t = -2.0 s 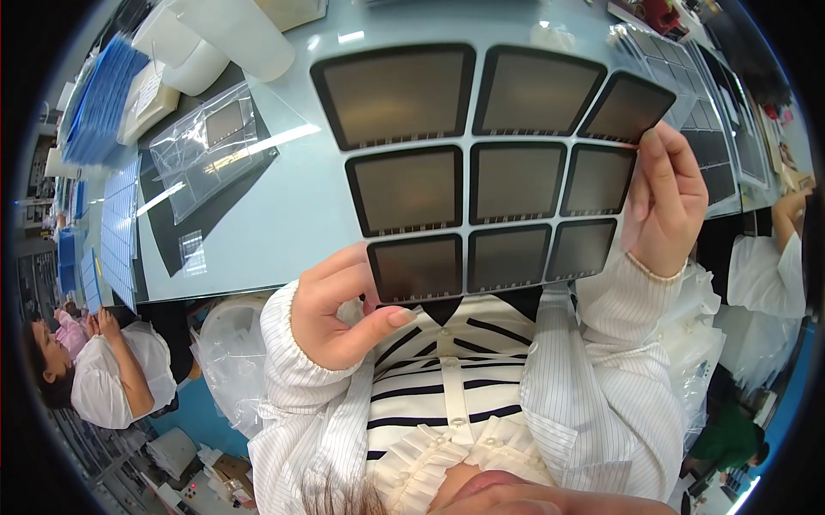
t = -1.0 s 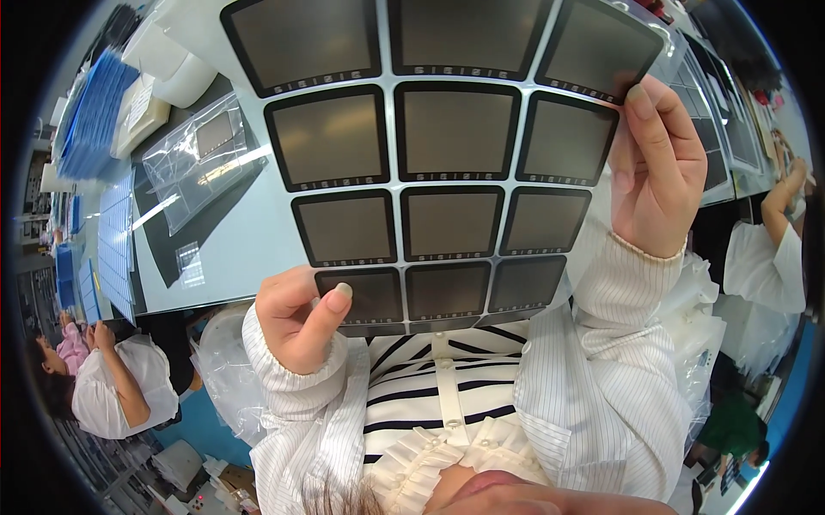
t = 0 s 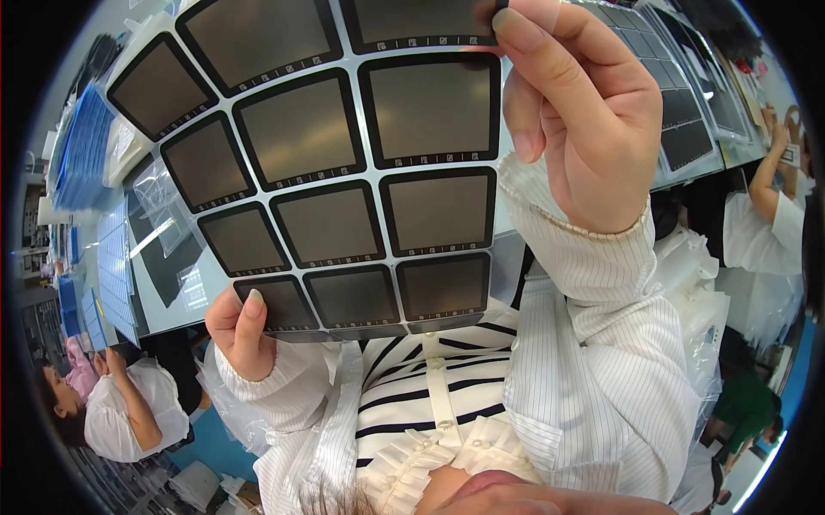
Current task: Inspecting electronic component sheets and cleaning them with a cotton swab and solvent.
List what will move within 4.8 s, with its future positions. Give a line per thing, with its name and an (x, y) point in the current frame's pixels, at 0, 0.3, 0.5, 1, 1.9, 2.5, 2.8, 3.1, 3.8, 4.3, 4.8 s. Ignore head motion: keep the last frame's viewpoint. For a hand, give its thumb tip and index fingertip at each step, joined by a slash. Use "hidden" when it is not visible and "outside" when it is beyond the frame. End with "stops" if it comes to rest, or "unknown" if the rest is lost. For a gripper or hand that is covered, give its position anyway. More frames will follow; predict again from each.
clear film sheet of black display panels: (327, 224) (326, 214) (322, 187) (303, 235) (384, 108) (344, 39) (270, 66) (197, 109) (242, 151) (353, 168) (361, 169)
small black-framed display panel: (443, 323) (450, 325) (457, 335) (477, 394) (494, 299) (503, 274) (454, 288) (395, 298) (402, 288) (463, 289) (468, 291)
left hand: (250, 295)/(271, 295) (243, 306)/(266, 287) (254, 328)/(272, 315) (271, 359)/(291, 362) (291, 322)/(309, 332) (272, 301)/(289, 318) (245, 313)/(266, 327) (213, 314)/(236, 328) (213, 319)/(199, 260) (275, 280)/(273, 235) (275, 282)/(275, 236)
right hand: (528, 22)/(505, 3) (507, 1)/outside outside unknown

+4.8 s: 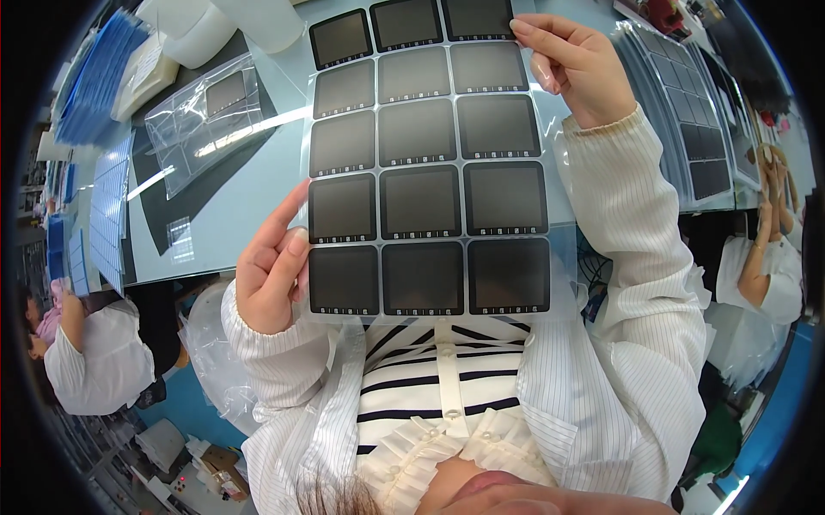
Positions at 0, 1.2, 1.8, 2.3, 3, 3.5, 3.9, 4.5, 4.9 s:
clear film sheet of black display panels: (418, 133) (394, 109) (390, 123) (382, 130) (398, 154) (414, 166) (417, 172) stops
small black-framed display panel: (508, 276) (443, 261) (453, 278) (441, 284) (469, 291) (486, 293) (490, 290) (499, 303) (495, 299)
left hand: (299, 238)/(303, 189) (425, 226)/(443, 222) (425, 262)/(450, 255) (421, 291)/(446, 277) (460, 318)/(475, 342) (480, 325)/(484, 361) (490, 318)/(487, 362) (490, 336)/(485, 366) (491, 332)/(484, 361)
right hand: (528, 28)/(513, 26) (535, 38)/(524, 30) (526, 39)/(513, 30) (515, 41)/(502, 34) (518, 52)/(501, 45) (514, 63)/(502, 65) (514, 69)/(500, 72) (515, 75)/(497, 74) (519, 67)/(501, 71)

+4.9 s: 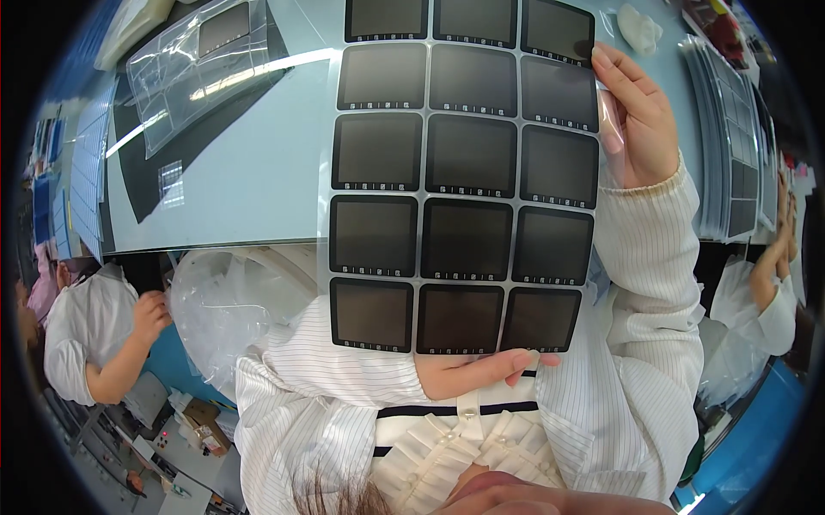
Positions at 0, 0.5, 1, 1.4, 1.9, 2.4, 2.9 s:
clear film sheet of black display panels: (470, 156) (448, 116) (459, 120) (476, 147) (483, 155) (502, 142) (508, 49)
small black-framed display panel: (540, 319) (522, 258) (530, 257) (520, 295) (511, 313) (198, 210) hidden
left hand: (525, 348)/(510, 374) (513, 278)/(525, 327) (527, 385)/(538, 386) (536, 338)/(527, 248) (508, 332)/(503, 295) (176, 225)/(173, 227) (138, 280)/(145, 276)
right hand: (606, 57)/(581, 54) (592, 204)/(572, 240) (573, 259)/(570, 274) (547, 305)/(543, 313) (525, 321)/(509, 321) (557, 291)/(527, 259) (601, 159)/(607, 97)

